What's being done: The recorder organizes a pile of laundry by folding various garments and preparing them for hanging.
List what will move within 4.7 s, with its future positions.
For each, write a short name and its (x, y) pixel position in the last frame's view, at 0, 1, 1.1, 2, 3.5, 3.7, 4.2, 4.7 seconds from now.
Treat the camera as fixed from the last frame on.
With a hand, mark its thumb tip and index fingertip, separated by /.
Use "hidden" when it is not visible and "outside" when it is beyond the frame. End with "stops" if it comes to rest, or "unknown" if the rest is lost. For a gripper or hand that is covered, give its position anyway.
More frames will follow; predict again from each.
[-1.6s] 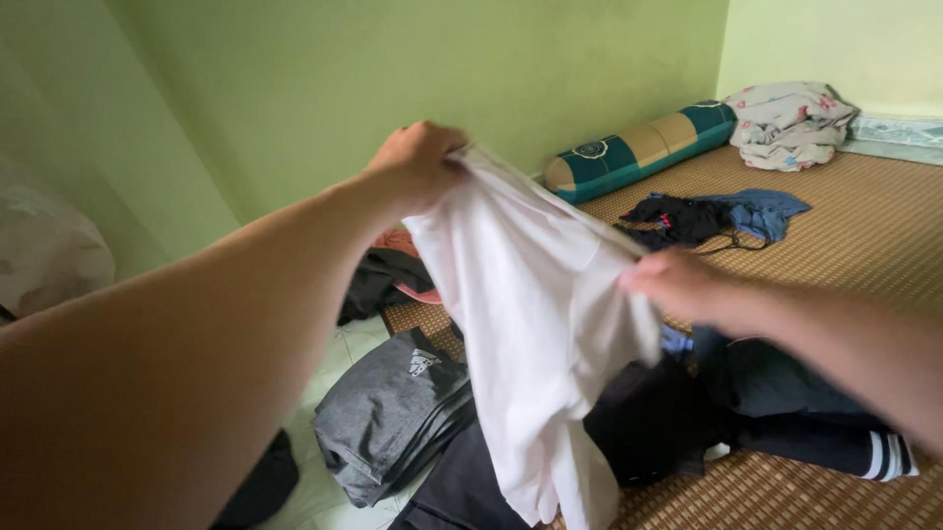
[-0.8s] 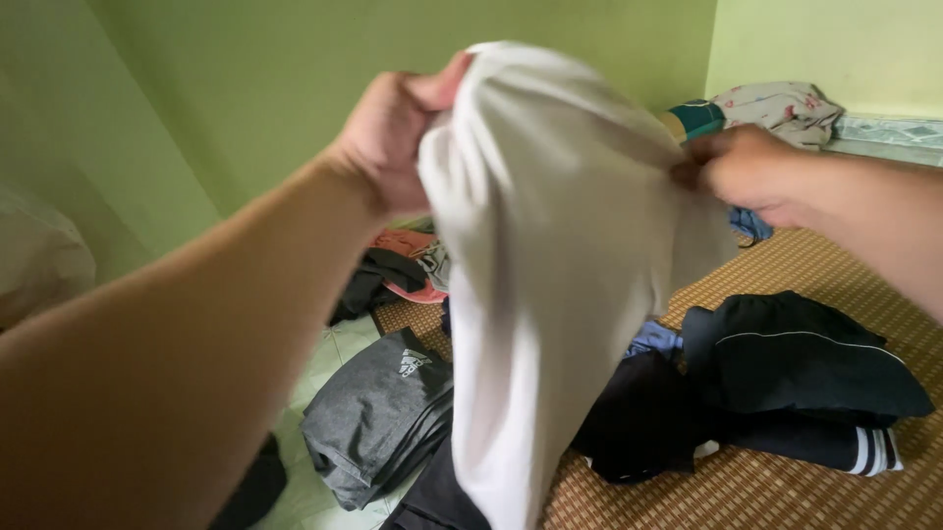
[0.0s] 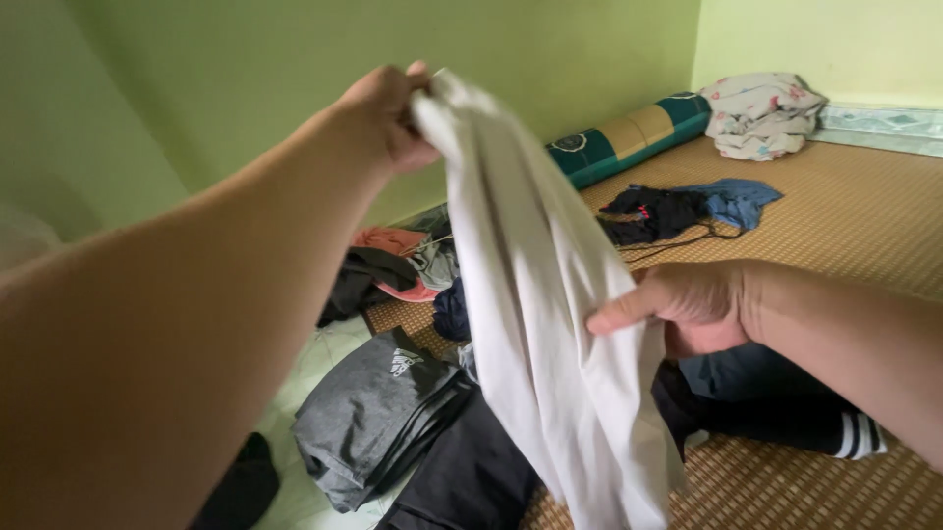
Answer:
white garment: (560, 302) (595, 260) (584, 280) (843, 223) (694, 335) (691, 347) stops
left hand: (430, 63)/(460, 82) (550, 153)/(566, 160) (549, 148)/(564, 157) (749, 197)/(739, 186) (669, 283)/(666, 262) (631, 269)/(627, 244) (464, 245)/(444, 216) (283, 280)/(286, 264)
right hand: (600, 297)/(563, 305) (668, 150)/(611, 176) (654, 179)/(609, 190) (895, 166)/(844, 170) (714, 297)/(703, 299) (672, 289)/(662, 287) (507, 257)/(495, 239) (359, 290)/(329, 258)

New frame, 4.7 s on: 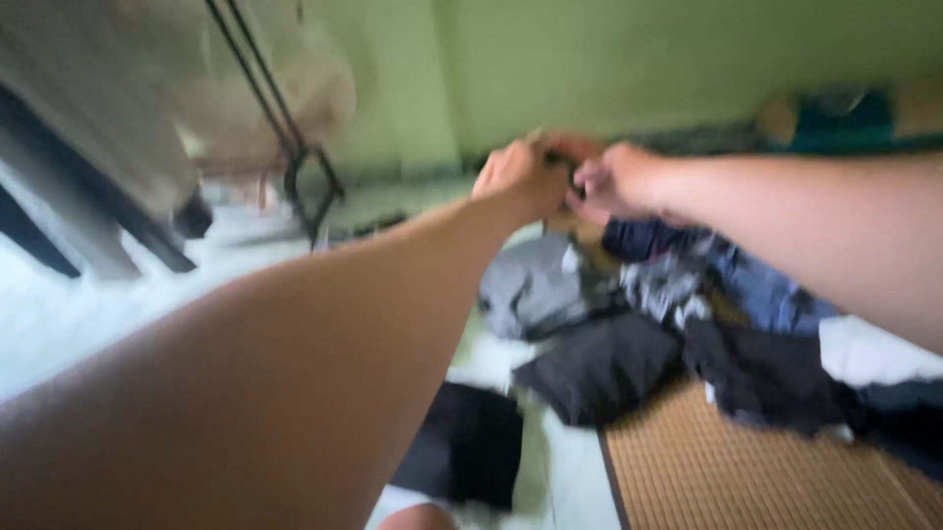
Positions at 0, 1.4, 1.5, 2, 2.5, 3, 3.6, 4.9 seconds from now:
left hand: (561, 165)/(554, 152) outside outside outside outside outside outside outside
right hand: (594, 190)/(573, 154) outside/(222, 17) (159, 14)/(155, 32) outside outside outside outside outside

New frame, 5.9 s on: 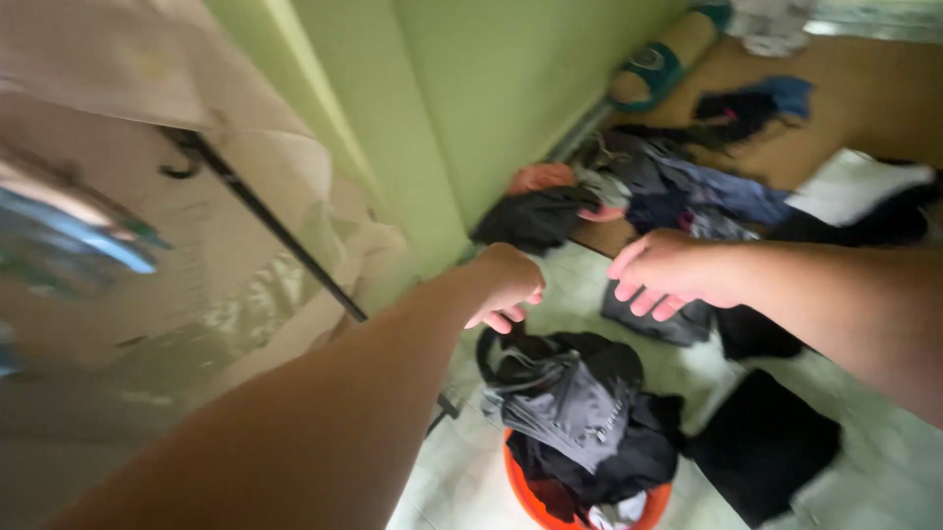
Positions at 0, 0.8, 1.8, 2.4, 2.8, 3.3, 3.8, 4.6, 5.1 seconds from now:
gray-purple shorts: (572, 409) (581, 400) (570, 396) (600, 382) (640, 337) (699, 184) (697, 189) (684, 187) (676, 226)
left hand: (541, 282)/(540, 290) (542, 396)/(530, 393) (555, 383)/(559, 358) (535, 362)/(524, 343) (510, 285)/(530, 268) (526, 28)/(566, 47) (507, 44)/(516, 68) (535, 48)/(495, 84) (533, 75)/(527, 69)
right hand: (622, 270)/(611, 277) (618, 404)/(624, 401) (568, 397)/(572, 378) (637, 321)/(629, 303) (776, 222)/(773, 209) outside outside outside (900, 119)/(926, 116)

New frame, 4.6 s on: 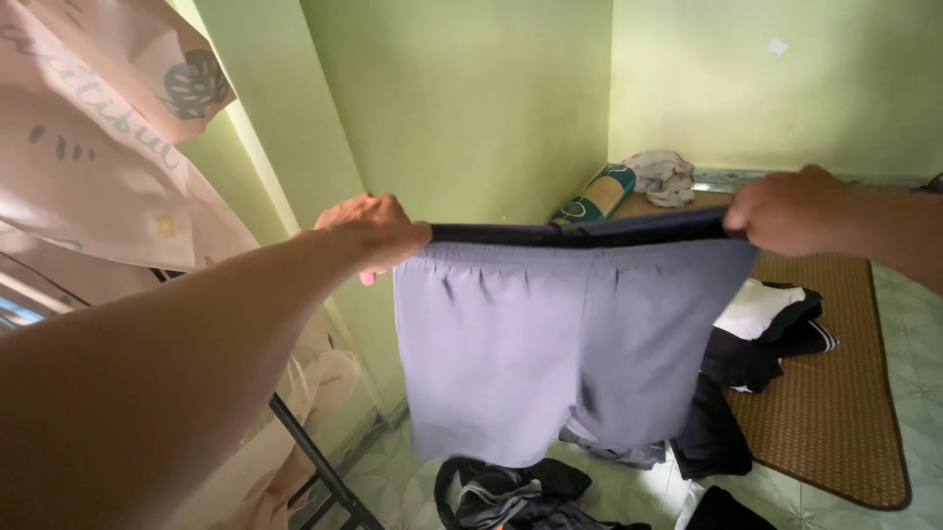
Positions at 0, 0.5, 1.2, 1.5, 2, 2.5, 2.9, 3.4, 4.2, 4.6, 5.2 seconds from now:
gray-purple shorts: (572, 342) (571, 379) (579, 327) (577, 330) (588, 362) (587, 322) (628, 334) (617, 354) (673, 332) (848, 354) (756, 294)
left hand: (427, 235)/(396, 264) (427, 256)/(423, 250) (411, 260)/(397, 251) (409, 256)/(391, 253) (431, 263)/(420, 259) (396, 219)/(413, 203) (464, 191)/(477, 188) (568, 220)/(599, 217) (655, 165)/(651, 177) (712, 277)/(720, 293) (697, 240)/(670, 234)
right hand: (754, 226)/(742, 234) (723, 275)/(743, 270) (762, 230)/(799, 220) (771, 234)/(805, 217) (757, 260)/(797, 253) (739, 172)/(732, 174) (711, 142)/(687, 137) (639, 183)/(609, 178) (760, 260)/(716, 272) (867, 192)/(804, 237) (814, 255)/(793, 255)

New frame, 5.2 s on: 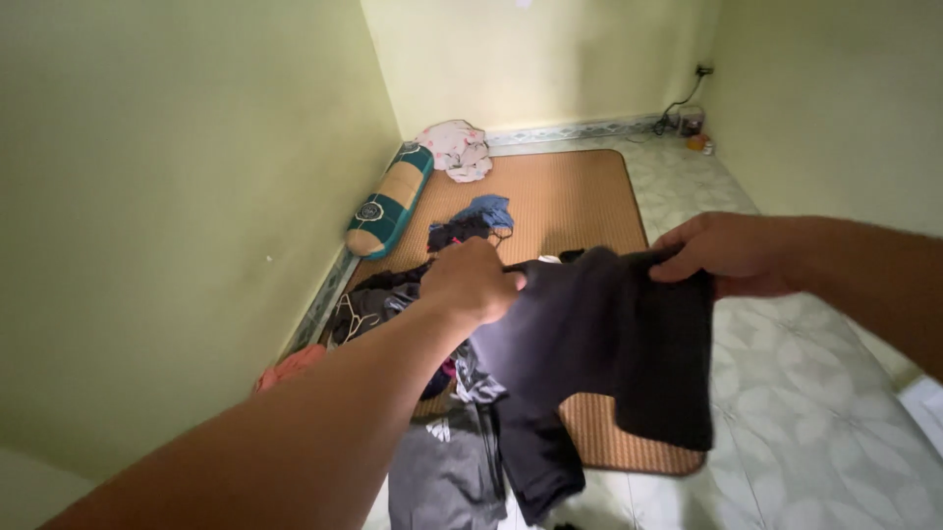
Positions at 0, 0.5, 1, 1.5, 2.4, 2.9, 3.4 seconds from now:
gray-purple shorts: (604, 339) (604, 224) (636, 263) hidden hidden hidden hidden
left hand: (523, 281)/(489, 272) (540, 162)/(525, 159) (422, 228)/(414, 228) unknown
right hand: (655, 277)/(631, 272) (631, 153)/(644, 169) (462, 224)/(452, 238) outside unknown

